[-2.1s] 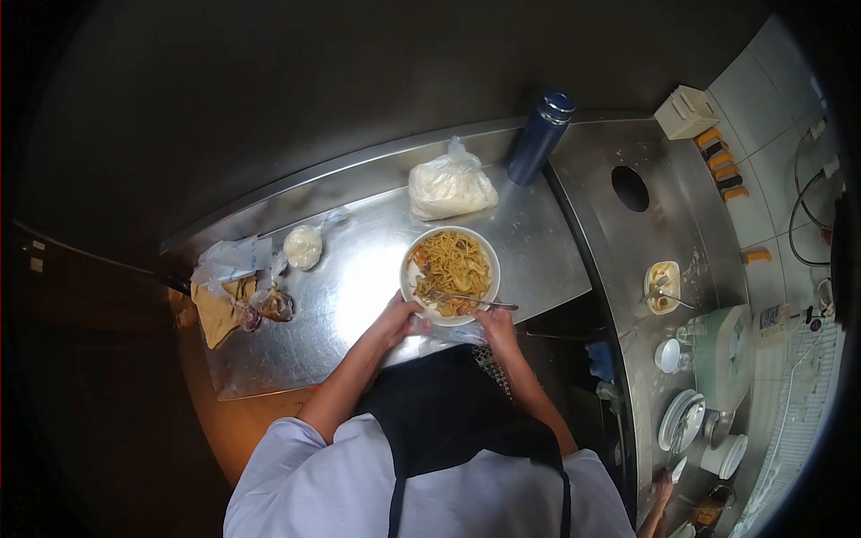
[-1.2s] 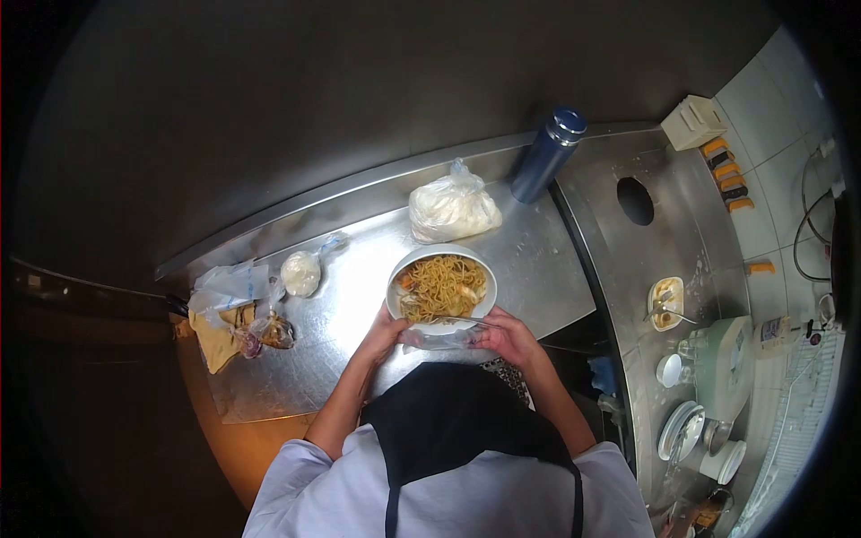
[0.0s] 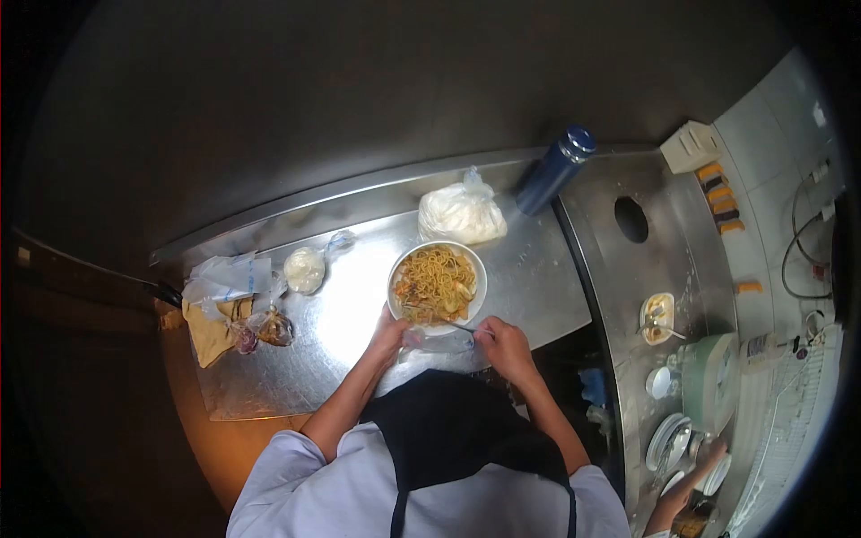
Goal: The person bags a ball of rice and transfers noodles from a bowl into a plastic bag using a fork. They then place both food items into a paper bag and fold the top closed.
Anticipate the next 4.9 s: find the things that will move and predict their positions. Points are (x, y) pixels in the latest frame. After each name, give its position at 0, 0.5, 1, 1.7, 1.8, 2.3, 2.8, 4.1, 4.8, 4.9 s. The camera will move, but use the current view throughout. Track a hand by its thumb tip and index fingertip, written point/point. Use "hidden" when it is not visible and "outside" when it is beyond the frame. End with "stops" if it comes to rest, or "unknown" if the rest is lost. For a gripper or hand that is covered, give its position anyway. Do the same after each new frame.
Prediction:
white bowl: (437, 286) (436, 280) (432, 272) (427, 258) (424, 258) (443, 273) (451, 280) (438, 280) (448, 280) (449, 281)
metal fork: (447, 321) (487, 283) (466, 305) (472, 294) (467, 301) (496, 323) (485, 316) hidden hidden hidden
clear plastic bag: (437, 346) (438, 339) (434, 330) (442, 320) (439, 320) (447, 330) (447, 331) (439, 326) (443, 321) (444, 320)
stir-fried noodles: (435, 284) (431, 277) (427, 280) (424, 269) (419, 270) (437, 286) (444, 291) (437, 294) (444, 303) (445, 306)
left hand: (412, 325)/(404, 294) (414, 317)/(404, 287) (409, 312)/(400, 283) (414, 306)/(401, 276) (410, 305)/(398, 274) (419, 314)/(411, 284) (413, 304)/(424, 293) (396, 300)/(395, 284) (404, 303)/(409, 279) (406, 301)/(411, 276)
right hand: (477, 334)/(482, 330) (518, 310)/(509, 290) (502, 332)/(490, 312) (487, 327)/(489, 299) (484, 322)/(483, 301) (478, 298)/(471, 297) (484, 309)/(478, 296) (479, 312)/(480, 306) (479, 310)/(482, 286) (479, 309)/(484, 280)

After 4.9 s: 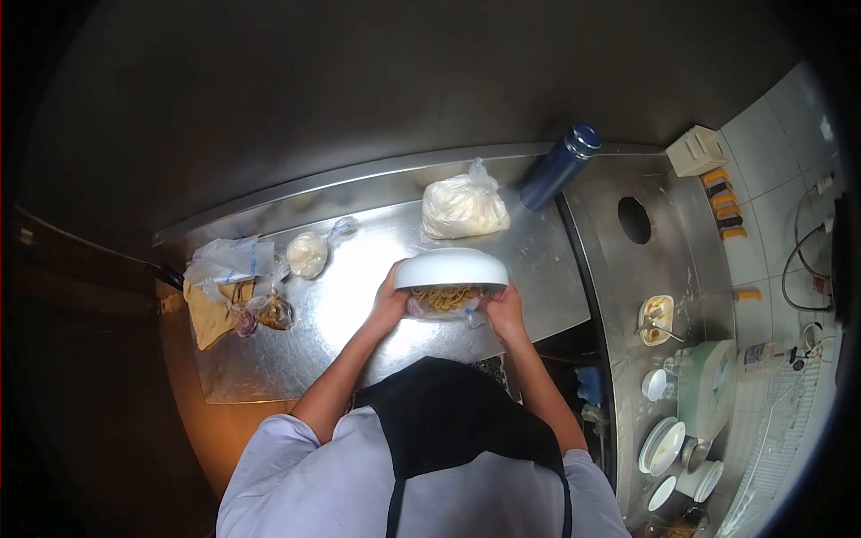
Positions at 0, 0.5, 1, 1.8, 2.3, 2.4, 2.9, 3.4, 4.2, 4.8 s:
white bowl: (451, 270) (455, 264) (455, 264) (457, 268) (459, 275) (459, 273) (457, 272) (457, 276) (484, 257) (461, 258)
clear plastic bag: (444, 309) (446, 304) (445, 310) (444, 318) (448, 324) (447, 323) (446, 312) (448, 314) (468, 306) (448, 297)
stir-fried noodles: (445, 296) (446, 292) (448, 290) (446, 301) (450, 309) (450, 308) (443, 304) (450, 310) (472, 288) (448, 289)
left hand: (407, 289)/(413, 265) (407, 289)/(417, 255) (405, 292)/(409, 255) (403, 287)/(415, 259) (412, 284)/(419, 264) (412, 287)/(418, 267) (411, 272)/(418, 254) (409, 278)/(415, 253) (432, 267)/(439, 243) (409, 264)/(415, 236)
right hand: (479, 299)/(485, 271) (485, 296)/(493, 263) (483, 299)/(488, 272) (487, 304)/(499, 277) (492, 303)/(506, 283) (492, 306)/(504, 286) (492, 294)/(506, 268) (494, 297)/(510, 267) (508, 283)/(514, 269) (503, 279)/(514, 253)

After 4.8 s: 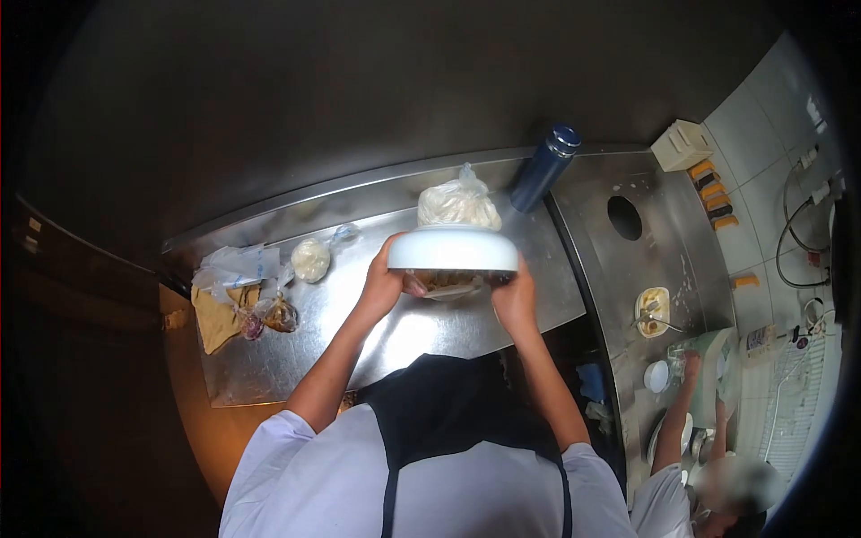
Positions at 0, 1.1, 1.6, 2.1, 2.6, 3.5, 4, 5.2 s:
white bowl: (453, 252) (442, 242) stops
metal fork: hidden (478, 256) (475, 252) (473, 247) (473, 270) (471, 236) (484, 235) (459, 254)
stir-fried noodles: (443, 281) (434, 256) (437, 261) (439, 256) (442, 258) (429, 265) stops
left hand: (405, 258)/(410, 234) (401, 263)/(403, 250) (405, 258)/(408, 248) (405, 258)/(407, 248) (405, 256)/(405, 247) (407, 260)/(409, 249) (408, 263)/(412, 252) (412, 263)/(416, 253)
right hand: (493, 270)/(503, 245) (491, 269)/(490, 261) (480, 262)/(468, 245) (487, 270)/(483, 246) (495, 285)/(492, 268) (487, 254)/(486, 247) (493, 260)/(485, 240) (483, 272)/(473, 258)

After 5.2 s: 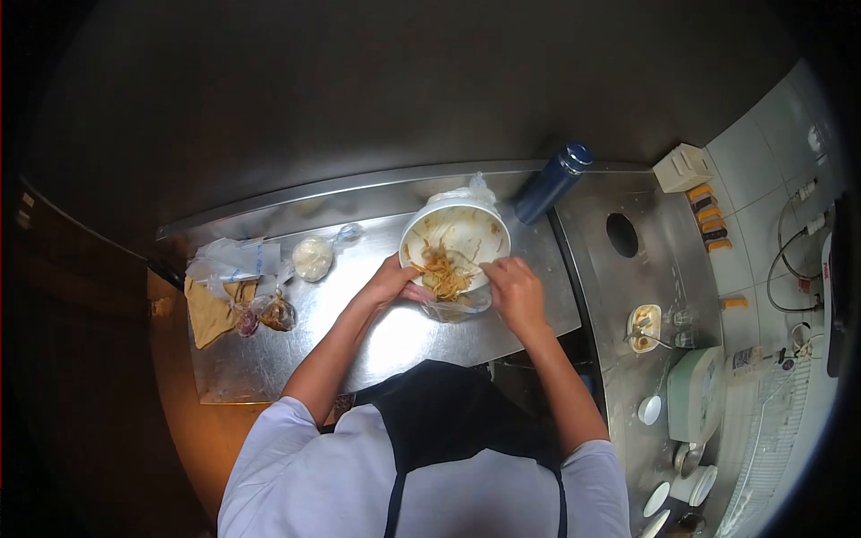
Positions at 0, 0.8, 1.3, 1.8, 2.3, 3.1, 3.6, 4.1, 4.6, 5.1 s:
white bowl: (455, 246) (458, 246) (459, 250) (461, 252) (459, 245) (467, 244) (470, 244) (485, 254) stops
metal fork: (471, 264) (470, 267) (503, 237) (491, 262) (485, 287) (487, 305) (499, 287) (459, 281) (498, 279) (494, 285)
stir-fried noodles: (444, 276) (444, 279) (446, 282) (447, 281) (442, 285) (444, 288) (442, 285) (452, 293) (456, 302) (456, 303)
right hand: (494, 284)/(485, 269) (494, 283)/(483, 268) (517, 270)/(514, 246) (513, 288)/(514, 284) (507, 316)/(508, 312) (505, 318)/(506, 315) (506, 323)/(505, 318) (486, 310)/(477, 290) (517, 307)/(513, 295) (511, 314)/(510, 304)

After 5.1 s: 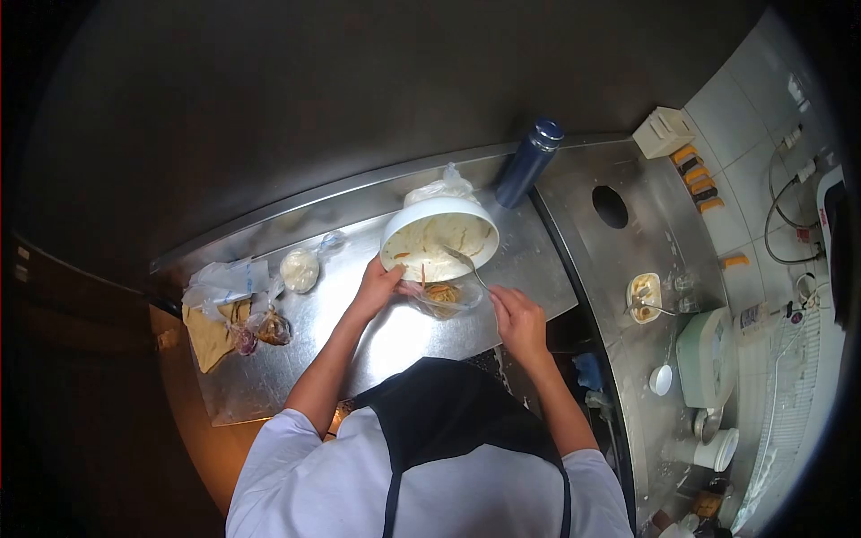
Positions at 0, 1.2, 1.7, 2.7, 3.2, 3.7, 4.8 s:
white bowl: (439, 239) (485, 229) (592, 274) (663, 365) (670, 397) (672, 394) hidden
metal fork: (475, 273) (460, 281) (483, 309) hidden hidden hidden hidden
clear plastic bag: (444, 299) (449, 306) (446, 306) (455, 292) (426, 287) (415, 298) (416, 327)
stir-fried noodles: (441, 296) (447, 305) (451, 300) (460, 290) (426, 290) (415, 300) (422, 332)
left hand: (400, 265)/(410, 256) (417, 266)/(423, 261) (437, 263)/(439, 263) (422, 286)/(422, 284) (387, 289)/(385, 285) (393, 302)/(391, 300) (398, 319)/(389, 326)
right hand: (496, 300)/(493, 290) (474, 290)/(469, 276) (497, 321)/(490, 309) (641, 375)/(641, 370) (658, 401)/(659, 391) (569, 345)/(569, 334) (420, 275)/(423, 264)

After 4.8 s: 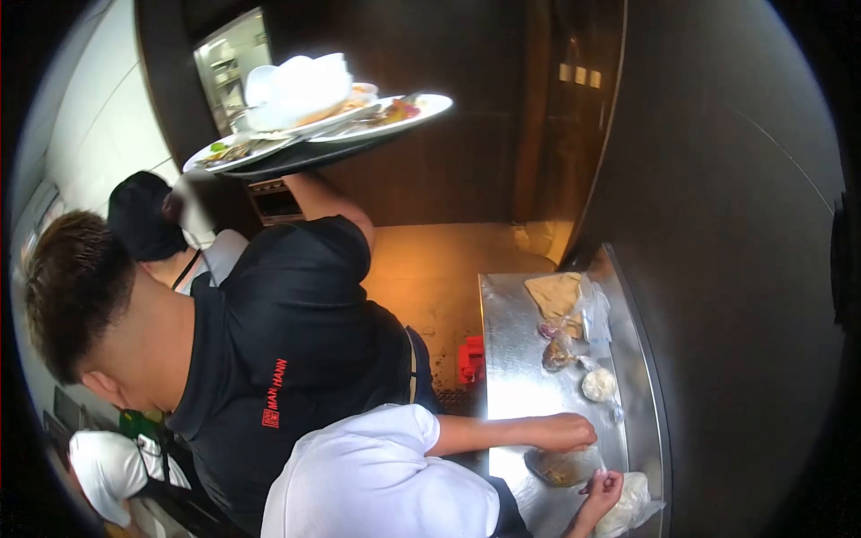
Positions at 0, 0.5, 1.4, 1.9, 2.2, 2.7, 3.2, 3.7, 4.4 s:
clear plastic bag: (562, 465) (565, 459) (579, 467) (588, 467) (576, 469) (563, 471) (576, 491) (570, 483) (618, 370)
stir-fried noodles: (557, 469) hidden hidden hidden hidden hidden (571, 495) (568, 490) (622, 369)
left hand: (581, 451)/(577, 444) (583, 465)/(600, 443) (568, 478)/(568, 472) (580, 472)/(587, 463) (579, 479)/(585, 471) (578, 479)/(581, 472) (582, 488)/(586, 484) (587, 481)/(577, 477) (594, 373)/(601, 371)
right hand: (597, 471)/(604, 474) (585, 453)/(589, 454) (580, 464)/(604, 456) (590, 460)/(591, 457) (573, 461)/(575, 462) (564, 472)/(594, 459) (619, 476)/(608, 478) (588, 484)/(598, 468) (579, 400)/(570, 400)

